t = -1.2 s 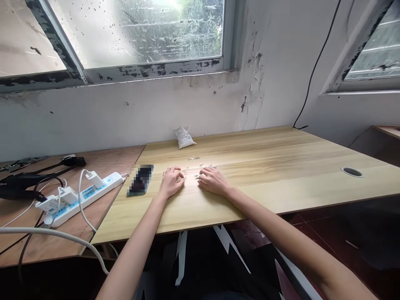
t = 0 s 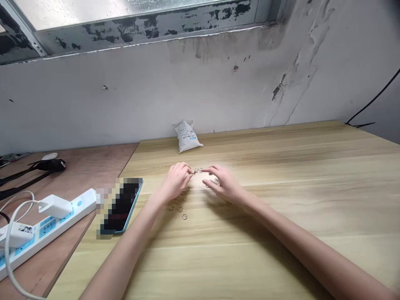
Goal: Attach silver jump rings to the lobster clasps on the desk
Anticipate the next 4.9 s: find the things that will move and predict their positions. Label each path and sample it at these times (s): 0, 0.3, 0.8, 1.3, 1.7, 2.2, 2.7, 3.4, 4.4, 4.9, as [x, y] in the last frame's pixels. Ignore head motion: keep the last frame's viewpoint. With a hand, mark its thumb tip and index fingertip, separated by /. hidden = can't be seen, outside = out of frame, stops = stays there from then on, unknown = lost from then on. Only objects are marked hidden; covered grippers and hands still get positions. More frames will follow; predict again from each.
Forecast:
silver lobster clasp: [196, 171] [203, 192] [202, 200] [209, 199] [213, 201] hidden hidden [213, 207] stops
silver lobster clasp: [201, 170] [201, 170] [201, 170] [201, 170] [201, 170] [201, 170] [201, 170] [202, 170] [207, 200] [206, 204]
left hand: [191, 175]/[192, 177] [201, 197]/[207, 203] [200, 196]/[203, 202] [202, 199]/[208, 196] [202, 199]/[208, 201] [199, 196]/[202, 197] [196, 198]/[198, 201] [185, 195]/[188, 198] [204, 199]/[206, 200] [204, 200]/[210, 200]
right hand: [205, 181]/[201, 172] [204, 194]/[198, 193] [204, 201]/[199, 203] [207, 198]/[216, 211] [207, 195]/[214, 208] [213, 199]/[209, 204] [208, 212]/[201, 217] [206, 172]/[208, 176] [209, 213]/[209, 209] [206, 202]/[206, 201]

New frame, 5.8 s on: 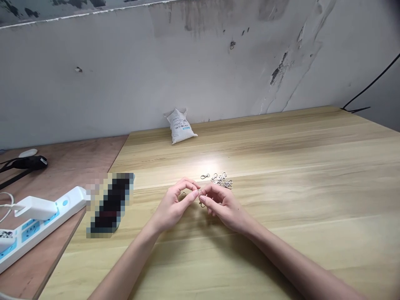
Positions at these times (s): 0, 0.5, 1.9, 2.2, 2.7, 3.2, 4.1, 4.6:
left hand: [197, 192]/[198, 198] [199, 194]/[198, 195] [188, 193]/[189, 195] [187, 198]/[193, 190] [193, 191]/[196, 180] [189, 199]/[193, 186] [187, 193]/[189, 194] [185, 197]/[185, 192]
right hand: [201, 196]/[200, 200] [205, 190]/[207, 196] [234, 169]/[229, 166] [233, 171]/[230, 172] [205, 188]/[204, 170] [204, 206]/[198, 192] [208, 191]/[207, 189] [209, 189]/[207, 189]

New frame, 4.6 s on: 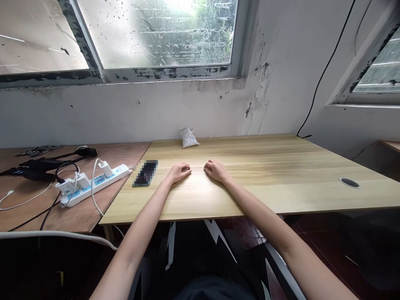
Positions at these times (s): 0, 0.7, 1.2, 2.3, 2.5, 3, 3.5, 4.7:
silver lobster clasp: hidden hidden [204, 165] [196, 171] stops
right hand: [206, 168]/[205, 170] [208, 162]/[207, 159] [205, 165]/[205, 166] [198, 172]/[197, 174] [200, 173]/[198, 176] [201, 173]/[201, 174] [197, 173]/[197, 174] [198, 173]/[198, 175]

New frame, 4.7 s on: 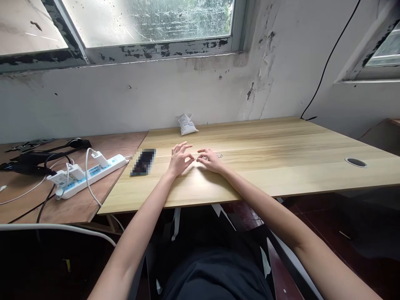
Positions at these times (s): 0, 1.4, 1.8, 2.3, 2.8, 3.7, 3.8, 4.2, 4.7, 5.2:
left hand: [195, 159]/[194, 162] [190, 156]/[191, 157] [188, 155]/[189, 155] [190, 156]/[190, 157] [190, 156]/[190, 157] [193, 158]/[193, 159] stops

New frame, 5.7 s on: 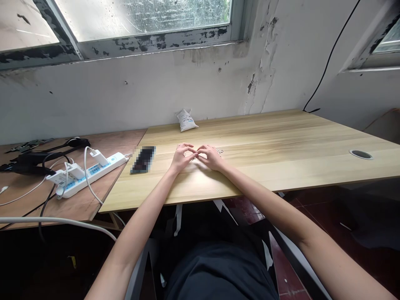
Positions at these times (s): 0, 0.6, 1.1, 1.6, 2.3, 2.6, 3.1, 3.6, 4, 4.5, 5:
left hand: [198, 154]/[196, 154] [197, 153]/[195, 153] [196, 155]/[197, 158] [196, 155]/[198, 158] [196, 153]/[196, 156] [196, 155]/[196, 157] [177, 153]/[179, 153] [183, 155]/[183, 155] [185, 153]/[186, 156] [184, 154]/[185, 157] [187, 154]/[188, 156]
right hand: [196, 157]/[196, 157] [197, 155]/[195, 155] [198, 154]/[199, 159] [194, 154]/[194, 159] [198, 153]/[199, 156] [198, 153]/[198, 157] [211, 150]/[211, 152] [208, 153]/[208, 156] [206, 153]/[205, 154] [206, 153]/[205, 152] [206, 149]/[207, 149]

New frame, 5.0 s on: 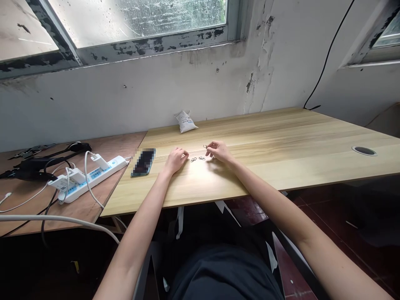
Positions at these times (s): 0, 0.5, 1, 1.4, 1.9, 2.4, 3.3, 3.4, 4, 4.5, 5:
silver lobster clasp: [205, 147] [207, 146] [199, 152] [198, 153] [197, 154] [197, 154] [197, 154] [197, 155] [201, 158] stops
silver jump ring: hidden [187, 154] [193, 153] [195, 154] hidden hidden hidden hidden hidden hidden hidden
left hand: [187, 156]/[188, 157] [185, 155]/[188, 155] [191, 155]/[192, 154] [194, 155]/[194, 156] [196, 154]/[196, 154] [198, 155]/[197, 155] [195, 154]/[195, 154] [196, 155]/[195, 156] [178, 155]/[179, 153] [182, 159]/[182, 160] [184, 157]/[185, 159]
right hand: [206, 150]/[207, 150] [206, 147]/[207, 149] [199, 153]/[200, 153] [200, 153]/[199, 152] [198, 157]/[196, 155] [197, 156]/[192, 157] [198, 154]/[196, 156] [198, 153]/[197, 157] [204, 152]/[203, 154] [216, 153]/[215, 153] [211, 151]/[213, 155]

